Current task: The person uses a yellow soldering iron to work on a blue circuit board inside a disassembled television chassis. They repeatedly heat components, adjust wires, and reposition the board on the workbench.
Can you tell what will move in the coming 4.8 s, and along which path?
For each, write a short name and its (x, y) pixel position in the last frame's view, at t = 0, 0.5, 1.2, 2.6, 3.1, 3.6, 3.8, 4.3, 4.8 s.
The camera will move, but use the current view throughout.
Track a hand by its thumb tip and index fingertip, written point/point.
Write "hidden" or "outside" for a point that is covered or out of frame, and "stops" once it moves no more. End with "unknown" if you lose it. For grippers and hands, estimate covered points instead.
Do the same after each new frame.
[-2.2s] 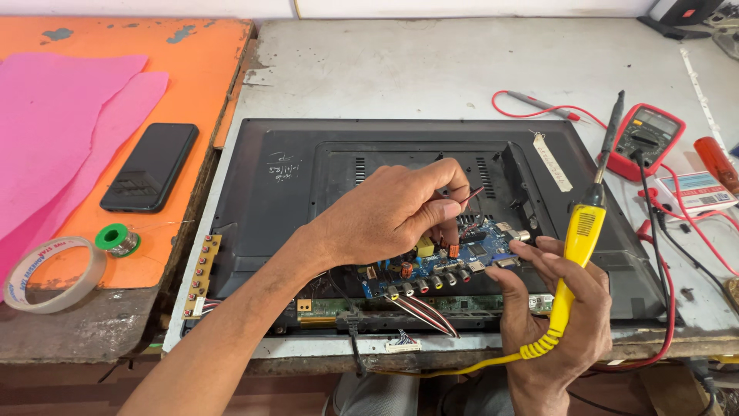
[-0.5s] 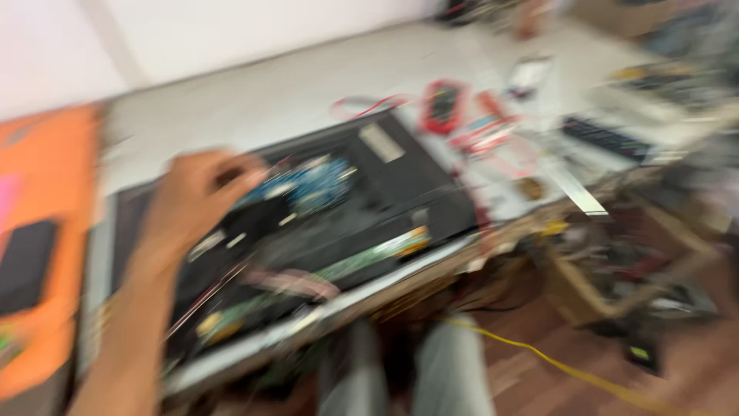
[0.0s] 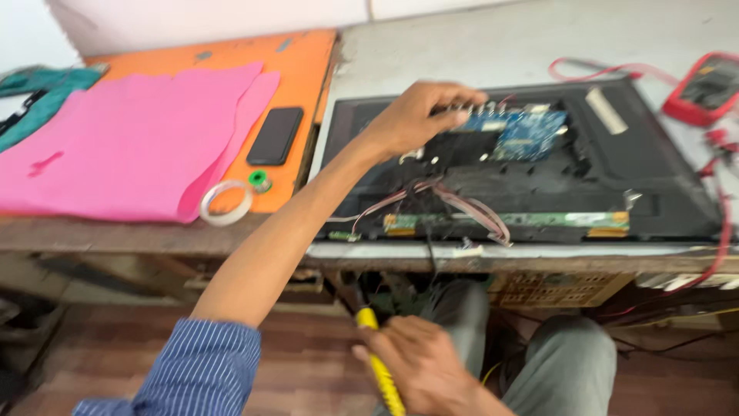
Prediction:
yellow soldering iron: (372, 332) (348, 296) (347, 305) stops
blue circuit board: (499, 133) (492, 137) (494, 169) (479, 170) (479, 170) (472, 178) (490, 155) (497, 157) (499, 152)
red, white and black ribbon cable: (450, 200) (450, 200) (450, 200) (457, 220) (369, 200) (372, 199) (413, 180) (471, 142) (472, 144)
left hand: (467, 116)/(482, 98) (458, 148)/(470, 104) (448, 190)/(476, 158) (440, 239)/(461, 184) (446, 245)/(446, 230) (432, 260)/(433, 247) (422, 234)/(424, 222) (486, 147)/(485, 146) (486, 151)/(483, 152)
right hand: (366, 359)/(371, 338) (336, 318)/(350, 307) (389, 334)/(387, 315) (478, 250)/(487, 240) (516, 207)/(531, 138) (507, 204)/(465, 147) (520, 185)/(484, 121) (521, 196)/(500, 114) (537, 134)/(538, 125)

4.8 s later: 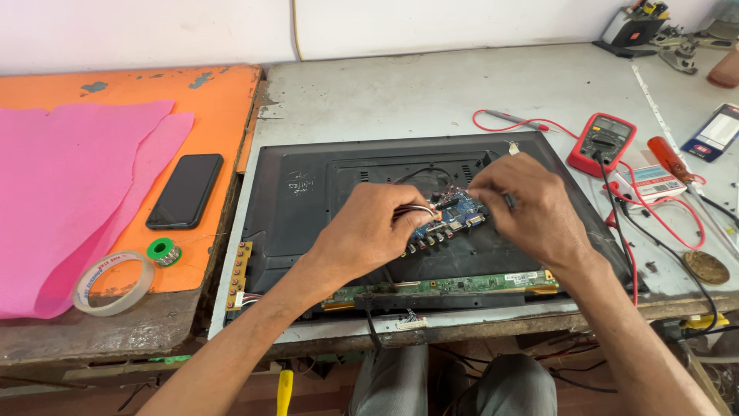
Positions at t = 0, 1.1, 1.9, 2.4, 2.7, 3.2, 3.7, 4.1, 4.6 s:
blue circuit board: (441, 217) (441, 220) (437, 222) (437, 223) (438, 219) (435, 219) (431, 222) stops
red, white and black ribbon cable: (413, 209) (424, 209) (423, 212) (424, 215) (427, 215) stops
left hand: (429, 217)/(425, 215) (435, 221)/(430, 171) (417, 255)/(420, 227) (421, 251)/(420, 233) (419, 251)/(422, 229) (418, 251)/(420, 223) (425, 261)/(425, 222) stops
right hand: (475, 195)/(475, 187) (443, 215)/(441, 201) (440, 217)/(437, 205) (440, 217)/(437, 204) (458, 233)/(451, 207) (449, 242)/(447, 218) (452, 242)/(449, 204) (454, 223)/(442, 209) (465, 229)/(436, 215)

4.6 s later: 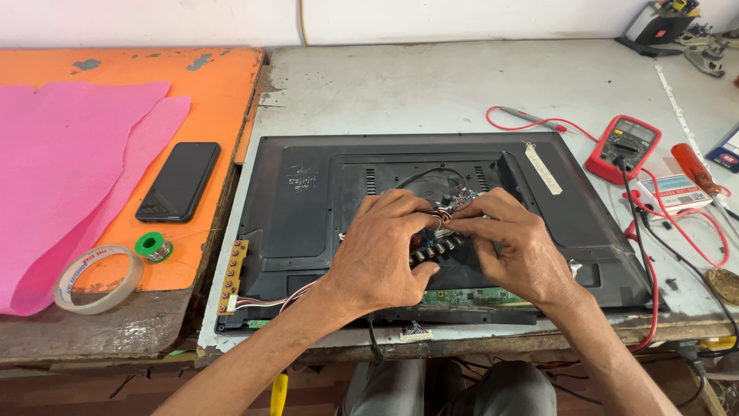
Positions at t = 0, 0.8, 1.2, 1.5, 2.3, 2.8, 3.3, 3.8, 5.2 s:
left hand: (431, 274)/(432, 227) (434, 274)/(433, 228) (435, 272)/(429, 225) (435, 273)/(436, 230) (435, 270)/(436, 232) (433, 268)/(434, 233) (434, 268)/(435, 236) (431, 258)/(434, 234) (434, 230)/(433, 215)
right hand: (478, 238)/(447, 221) (483, 243)/(448, 225) (482, 244)/(445, 227) (482, 243)/(447, 228) (482, 246)/(449, 231) (482, 245)/(449, 228) (474, 233)/(455, 219) (466, 249)/(458, 228) (459, 235)/(455, 211)

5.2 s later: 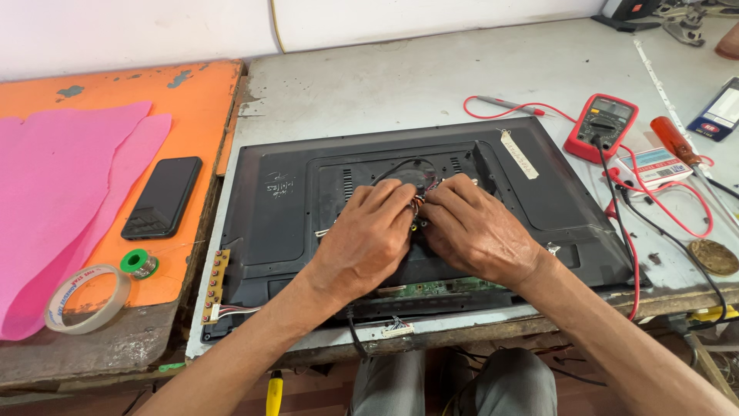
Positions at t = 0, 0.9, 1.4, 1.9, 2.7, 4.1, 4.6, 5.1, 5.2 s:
blue circuit board: (418, 215) (418, 212) (418, 208) (420, 208) (421, 215) (421, 217) (421, 218) (413, 229) (413, 229)
red, white and black ribbon cable: (416, 203) (416, 202) (418, 197) (417, 201) (421, 201) (419, 215) (420, 211) (355, 240) (355, 240)
left hand: (408, 224)/(406, 210) (402, 221)/(405, 201) (402, 220)/(405, 200) (406, 221)/(407, 200) (408, 225)/(409, 204) (402, 243)/(414, 198) (403, 244)/(410, 216) (412, 354)/(409, 335) outside
right hand: (433, 227)/(426, 204) (432, 221)/(426, 201) (433, 222)/(424, 200) (432, 225)/(433, 201) (431, 231)/(426, 206) (434, 241)/(433, 210) (433, 239)/(429, 220) (612, 305)/(605, 306) (582, 365)/(578, 381)

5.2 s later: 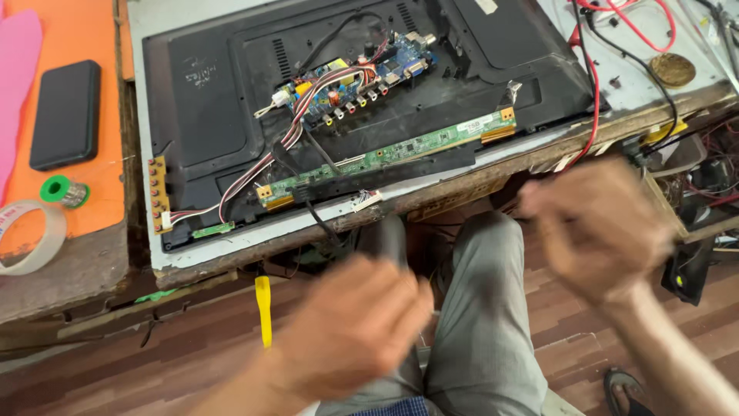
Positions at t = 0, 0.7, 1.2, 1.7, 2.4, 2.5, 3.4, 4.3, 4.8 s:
red, white and black ribbon cable: (300, 112) (300, 112) (300, 112) (300, 112) (300, 112) (300, 112) (300, 112) (300, 112) (335, 86)
left hand: (400, 331)/(412, 302) (415, 328)/(418, 297) (409, 321)/(403, 310) (413, 339)/(416, 325) (413, 346)/(416, 334) (413, 347)/(415, 336) (411, 345)/(416, 334) (333, 308)/(324, 299) (339, 105)/(321, 92)
right hand: (538, 188)/(535, 202) (604, 202)/(598, 194) (613, 160)/(585, 159) (617, 140)/(595, 137) (585, 163)/(567, 169) (572, 171)/(551, 179) (612, 191)/(571, 199) (621, 188)/(579, 203) (596, 188)/(538, 227)

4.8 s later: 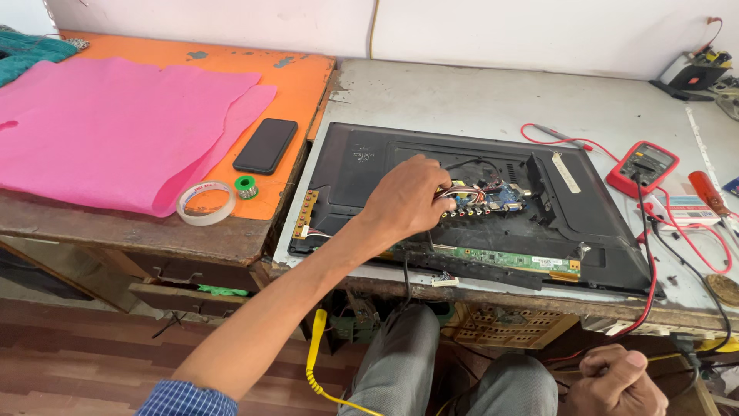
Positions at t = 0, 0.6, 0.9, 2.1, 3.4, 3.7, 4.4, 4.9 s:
blue circuit board: (476, 200) (476, 191) (470, 186) (492, 179) (496, 188) (497, 191) (492, 217) (493, 218)
red, white and black ribbon cable: (453, 193) (436, 170) (430, 169) (410, 204) stops
left hand: (452, 205)/(442, 193) (434, 171)/(435, 169) (426, 171)/(426, 172) (315, 186)/(322, 172) (325, 237)/(333, 222) (346, 252)/(346, 238) stops
right hand: (643, 348)/(582, 371) (539, 233)/(557, 199) (532, 193)/(533, 169) (552, 166)/(561, 166) (554, 183)/(562, 180) (550, 192)/(560, 181) (562, 217)/(571, 224) (556, 230)/(564, 237)

